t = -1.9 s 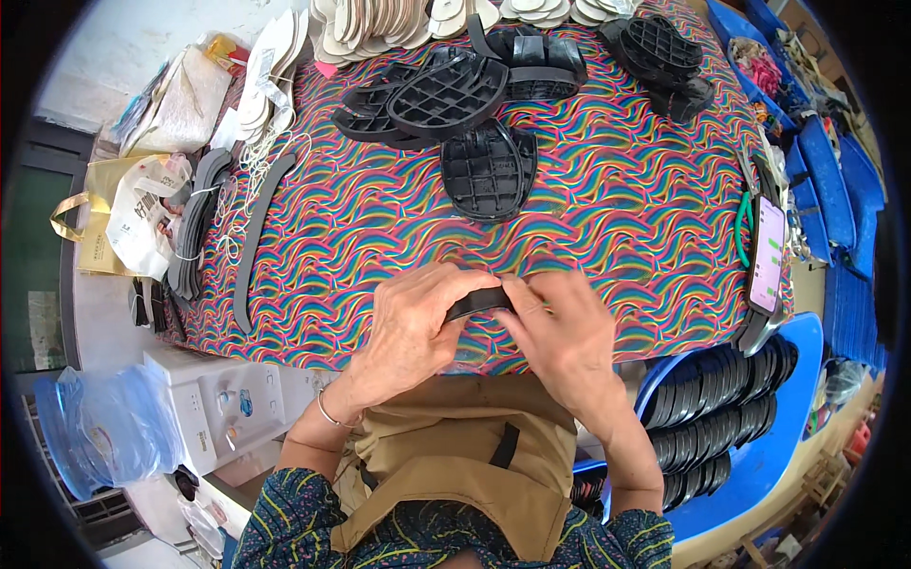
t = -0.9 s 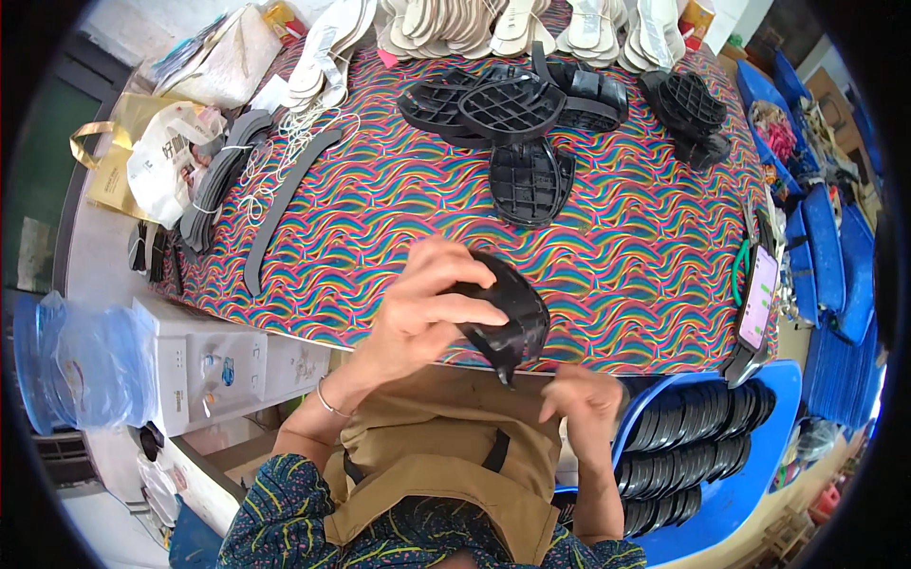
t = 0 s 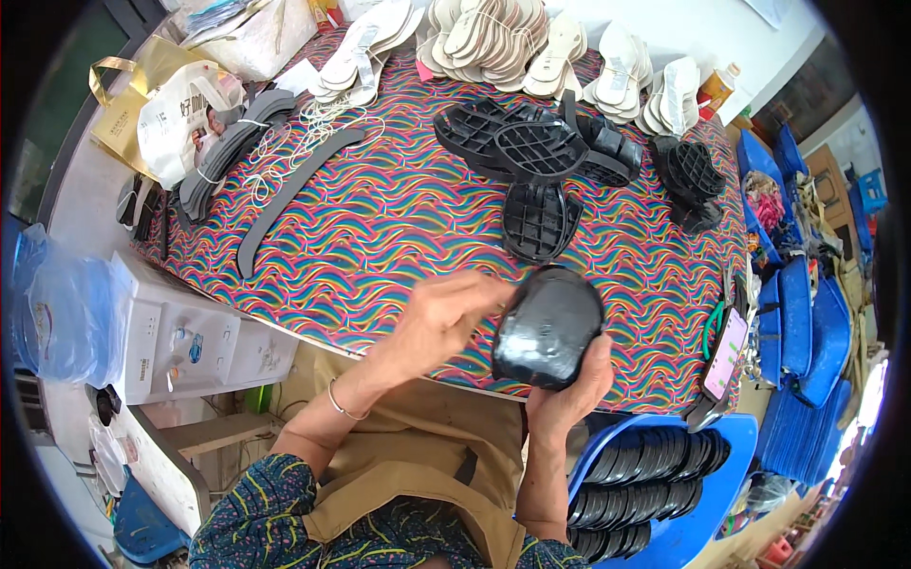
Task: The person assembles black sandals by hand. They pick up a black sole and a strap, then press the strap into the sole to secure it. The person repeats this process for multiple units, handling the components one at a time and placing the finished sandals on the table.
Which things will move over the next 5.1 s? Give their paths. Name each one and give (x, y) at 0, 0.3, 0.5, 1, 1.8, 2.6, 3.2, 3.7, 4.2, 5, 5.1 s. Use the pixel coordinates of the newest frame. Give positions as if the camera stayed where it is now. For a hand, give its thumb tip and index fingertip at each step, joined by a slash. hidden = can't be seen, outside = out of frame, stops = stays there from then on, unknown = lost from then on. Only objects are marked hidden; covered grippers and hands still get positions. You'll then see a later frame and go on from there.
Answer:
black plastic heel sole with wrapped edge: (548, 327) (549, 310) (539, 310) (525, 318) (500, 340) (504, 331) (476, 314) (449, 280) (328, 211) (313, 219) (313, 219)
left hand: (488, 317)/(509, 290) (491, 298)/(519, 312) (498, 309)/(504, 315) (494, 285)/(514, 278) (494, 323)/(518, 304) (482, 311)/(518, 288) (446, 245)/(507, 258) (424, 241)/(486, 221) (371, 223)/(336, 172) (303, 185)/(289, 172) (299, 181)/(284, 167)
right hand: (616, 342)/(585, 321) (606, 331)/(583, 313) (593, 331)/(569, 314) (577, 331)/(553, 311) (550, 331)/(526, 323) (552, 330)/(523, 328) (524, 320)/(503, 293) (519, 307)/(492, 279) (462, 305)/(452, 296) (456, 310)/(449, 300) (456, 310)/(448, 299)

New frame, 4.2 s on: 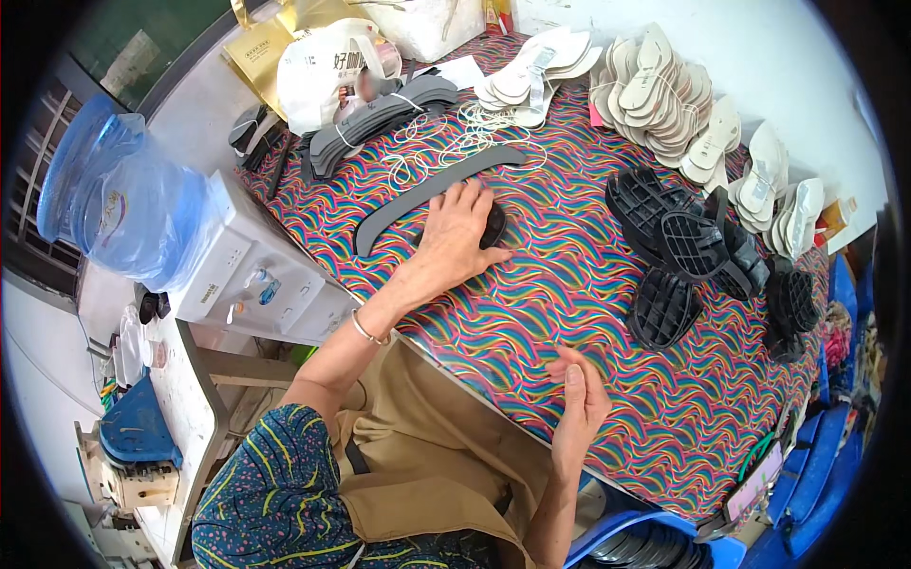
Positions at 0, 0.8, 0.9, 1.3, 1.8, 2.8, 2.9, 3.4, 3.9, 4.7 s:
black plastic heel sole with wrapped edge: (481, 228) (462, 229) stops
long curved grey-black strap: hidden hidden hidden hidden (518, 286) (563, 314) (563, 315) (573, 322) (576, 328) (588, 359)
long curved grey strap: (424, 192) (439, 176) (437, 171) (451, 199) (515, 287) (556, 316) (556, 316) (569, 324) (571, 330) (527, 296)
left hand: (512, 251)/(493, 188) (449, 185)/(439, 166) (448, 180)/(437, 160) (454, 173)/(471, 159) (521, 304)/(531, 260) (549, 325)/(566, 295) (548, 324)/(566, 294) (555, 342)/(571, 302) (559, 344)/(576, 306) (520, 288)/(534, 296)
right hand: (575, 365)/(566, 351) (564, 366)/(560, 354) (564, 366)/(560, 353) (528, 331)/(523, 314) (540, 293)/(534, 273) (570, 322)/(576, 316) (571, 323)/(575, 316) (576, 335)/(580, 324) (577, 340)/(582, 334) (604, 368)/(610, 371)

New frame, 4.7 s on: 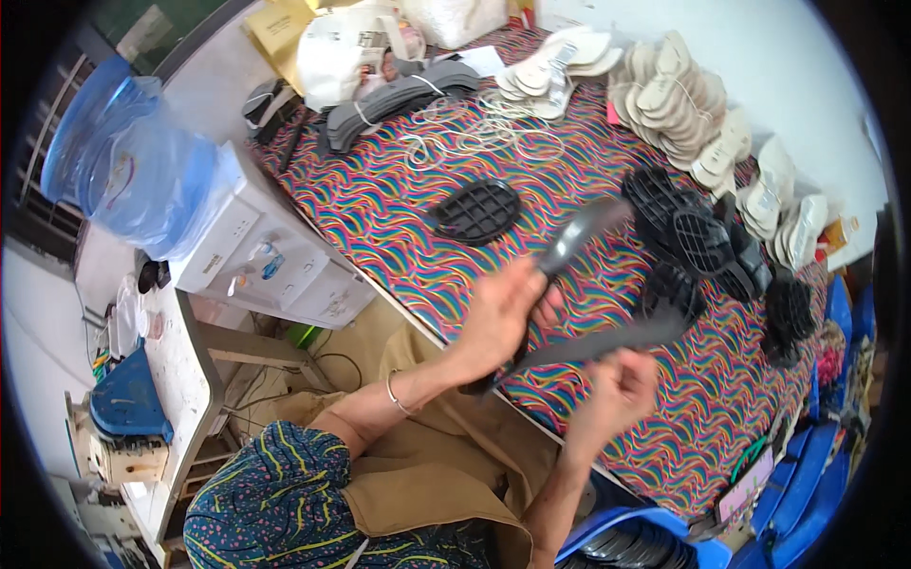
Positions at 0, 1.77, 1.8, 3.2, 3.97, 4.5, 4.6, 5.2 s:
black plastic heel sole with grid ribs: (700, 242) (700, 242) (700, 242) (697, 220) (696, 183) (674, 78) (665, 113) (551, 350)
long curved grey-black strap: (595, 346) (631, 470) (622, 470) (616, 405) (601, 400) (636, 349) (647, 348) (696, 374)
long curved grey strap: (541, 277) (397, 174) stops
left hand: (533, 271)/(545, 280) (432, 178)/(432, 153) (456, 198)/(457, 172) (687, 229)/(685, 215) (690, 154)/(682, 166) (629, 47)/(648, 60) (615, 120)/(625, 112) (528, 410)/(541, 373)
right hand: (610, 355)/(615, 358) (687, 433)/(669, 420) (678, 426)/(660, 412) (651, 344)/(654, 331) (633, 290)/(636, 283) (672, 281)/(662, 276) (687, 283)/(677, 269) (773, 371)/(764, 347)

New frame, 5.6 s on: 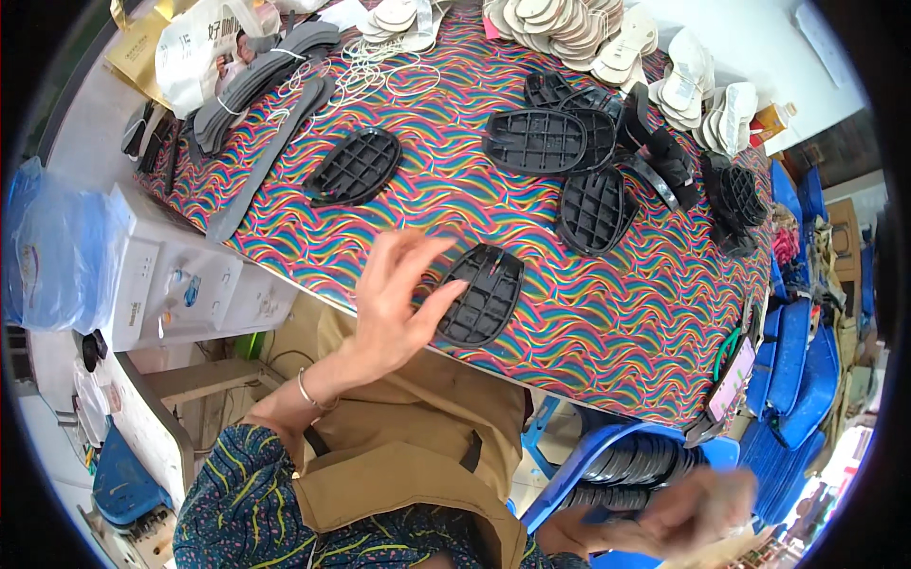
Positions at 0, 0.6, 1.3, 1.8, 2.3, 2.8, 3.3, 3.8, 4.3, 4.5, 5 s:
black plastic heel sole with grid ribs: (478, 294) (487, 320) (510, 325) (507, 320) (519, 312) (525, 306) (479, 321) (453, 325) (466, 338) (473, 336) (465, 331)
long curved grey-black strap: (604, 293) (555, 311) (555, 308) (549, 304) (562, 327) (572, 302) (510, 330) (478, 341) (493, 362) (495, 368) (500, 367)
left hand: (457, 291)/(443, 241) (503, 303)/(502, 265) (522, 301)/(533, 290) (517, 292)/(523, 283) (529, 280)/(536, 269) (521, 287)/(531, 254) (468, 316)/(466, 289) (426, 318)/(456, 266) (470, 355)/(487, 310) (467, 361)/(489, 307) (453, 371)/(472, 315)
right hand: (724, 474)/(723, 453) (558, 310)/(553, 320) (555, 317)/(556, 292) (552, 320)/(550, 294) (550, 361)/(549, 340) (560, 334)/(570, 311) (536, 346)/(535, 312) (501, 351)/(501, 325) (509, 377)/(521, 338) (521, 374)/(494, 377) (520, 394)/(536, 382)

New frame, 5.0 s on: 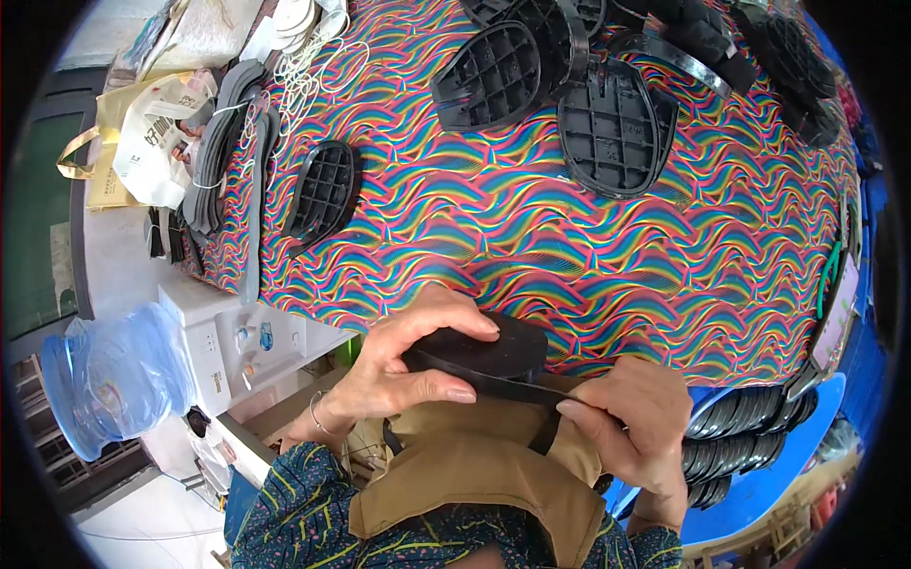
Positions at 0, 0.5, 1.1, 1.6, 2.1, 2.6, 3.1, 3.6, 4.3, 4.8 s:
black plastic heel sole with grid ribs: (478, 356) (484, 350) (513, 332) (530, 321) (490, 380) (450, 410) (490, 374) (509, 349) (543, 322) (552, 333)
long curved grey-black strap: (530, 391) (520, 378) (527, 332) (539, 322) (562, 378) (517, 374) (537, 299) (551, 279) (576, 250) (567, 257)
left hand: (474, 403)/(487, 331) (471, 403)/(484, 324) (488, 361)/(508, 273) (483, 330)/(571, 299) (459, 375)/(523, 362) (460, 391)/(468, 348) (498, 348)/(471, 270) (514, 318)/(482, 238) (540, 296)/(516, 220) (550, 318)/(514, 252)
right hand: (561, 417)/(576, 406) (551, 377)/(560, 366) (558, 332)/(556, 334) (555, 315)/(555, 322) (617, 376)/(624, 335) (630, 401)/(639, 377) (569, 395)/(583, 380) (571, 383)/(585, 376) (582, 375)/(631, 331) (592, 354)/(610, 311)

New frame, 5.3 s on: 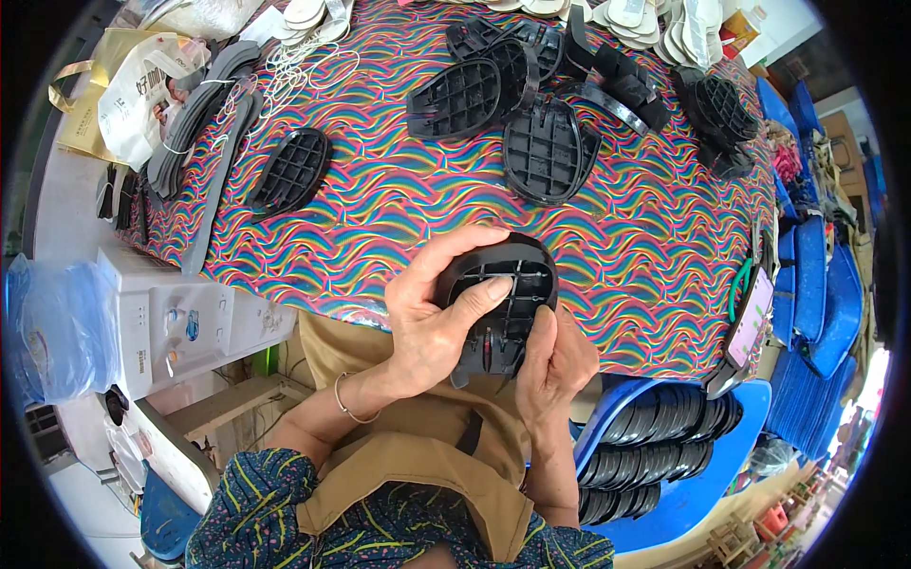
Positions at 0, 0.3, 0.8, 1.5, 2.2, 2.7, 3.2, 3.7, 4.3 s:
black plastic heel sole with grid ribs: (500, 306) (501, 320) (508, 294) (573, 295) (561, 304) (536, 319) (520, 309) (492, 332) (486, 316)
long curved grey-black strap: (512, 245) (514, 262) (517, 227) (591, 232) (579, 245) (556, 257) (530, 254) (508, 278) (500, 262)
left hand: (502, 285)/(494, 235) (514, 301)/(518, 246) (523, 282)/(517, 206) (497, 277)/(528, 244) (512, 291)/(520, 258) (513, 276)/(527, 242) (521, 318)/(534, 231) (497, 344)/(527, 245) (488, 318)/(516, 234)
right hand: (545, 308)/(540, 293) (554, 282)/(555, 249) (558, 293)/(562, 252) (647, 282)/(622, 257) (625, 294)/(615, 265) (589, 295)/(583, 265) (574, 292)/(560, 259) (549, 306)/(539, 276) (547, 291)/(537, 264)

